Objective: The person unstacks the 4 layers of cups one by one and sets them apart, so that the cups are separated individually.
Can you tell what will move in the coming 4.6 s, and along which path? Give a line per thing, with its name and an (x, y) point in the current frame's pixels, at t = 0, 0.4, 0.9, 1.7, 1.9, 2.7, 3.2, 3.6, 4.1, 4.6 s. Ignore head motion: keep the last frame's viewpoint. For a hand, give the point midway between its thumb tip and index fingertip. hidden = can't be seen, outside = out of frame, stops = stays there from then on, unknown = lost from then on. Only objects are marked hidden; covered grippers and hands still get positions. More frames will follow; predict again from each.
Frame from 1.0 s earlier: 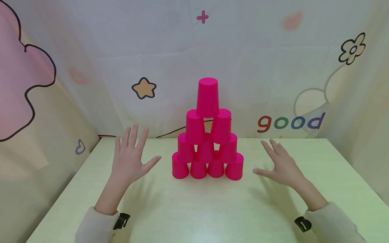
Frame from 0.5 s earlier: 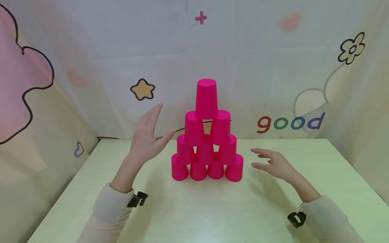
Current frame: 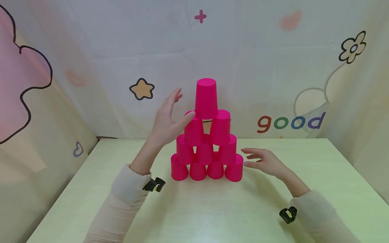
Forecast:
pink plastic cup: (207, 99) (207, 99) (206, 98) (200, 95) (195, 94) (157, 96) (141, 105) (135, 117) (132, 133) (134, 148)
left hand: (190, 103) (200, 100) (207, 101) (202, 100) (196, 100) (164, 101) (148, 108) (142, 119) (140, 133) (141, 145)

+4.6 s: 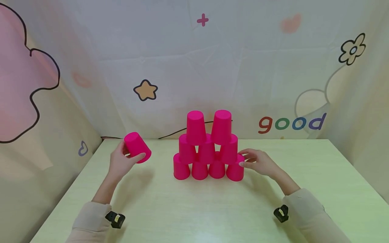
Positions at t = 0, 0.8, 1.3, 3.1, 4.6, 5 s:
pink plastic cup: (137, 147) (143, 158) (146, 163) (149, 165) stops
left hand: (145, 145) (149, 155) (151, 160) (168, 131) (199, 121) (198, 122)

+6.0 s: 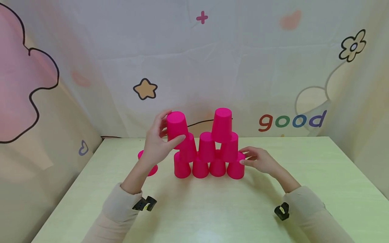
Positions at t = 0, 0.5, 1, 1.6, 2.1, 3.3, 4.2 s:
pink plastic cup: (177, 130) (161, 133) (148, 139) (131, 147) (124, 156) (131, 164) (131, 168)
left hand: (181, 123) (165, 127) (152, 132) (134, 139) (129, 146) (136, 155) (136, 155)

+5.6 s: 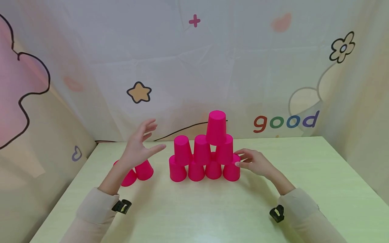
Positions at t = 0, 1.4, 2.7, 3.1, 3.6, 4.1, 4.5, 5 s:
pink plastic cup: (216, 128) (216, 128) (209, 130) (200, 130) (181, 128) (165, 125) (152, 129) (138, 137)
left hand: (165, 131) (211, 124) (210, 126) (201, 126) (183, 125) (168, 122) (155, 126) (142, 132)

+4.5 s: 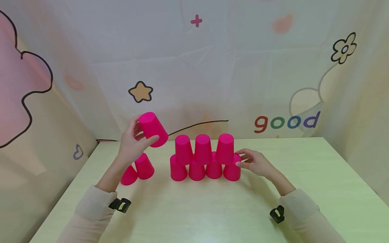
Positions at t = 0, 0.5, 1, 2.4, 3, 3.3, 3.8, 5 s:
pink plastic cup: (153, 129) (139, 137) (125, 144) (93, 159) (97, 173) (102, 177) stops
left hand: (156, 125) (143, 132) (130, 138) (99, 153) (104, 165) (109, 170) (108, 164) (139, 147)

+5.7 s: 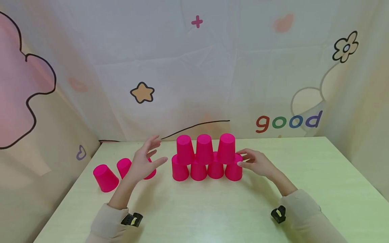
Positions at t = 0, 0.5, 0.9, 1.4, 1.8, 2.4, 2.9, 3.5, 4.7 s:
pink plastic cup: (185, 150) (185, 150) (185, 149) (185, 149) (182, 150) (168, 159) (154, 165) (145, 174) (146, 177)
left hand: (167, 145) (182, 142) (188, 139) (189, 139) (186, 141) (172, 149) (159, 154) (151, 162) (158, 153)

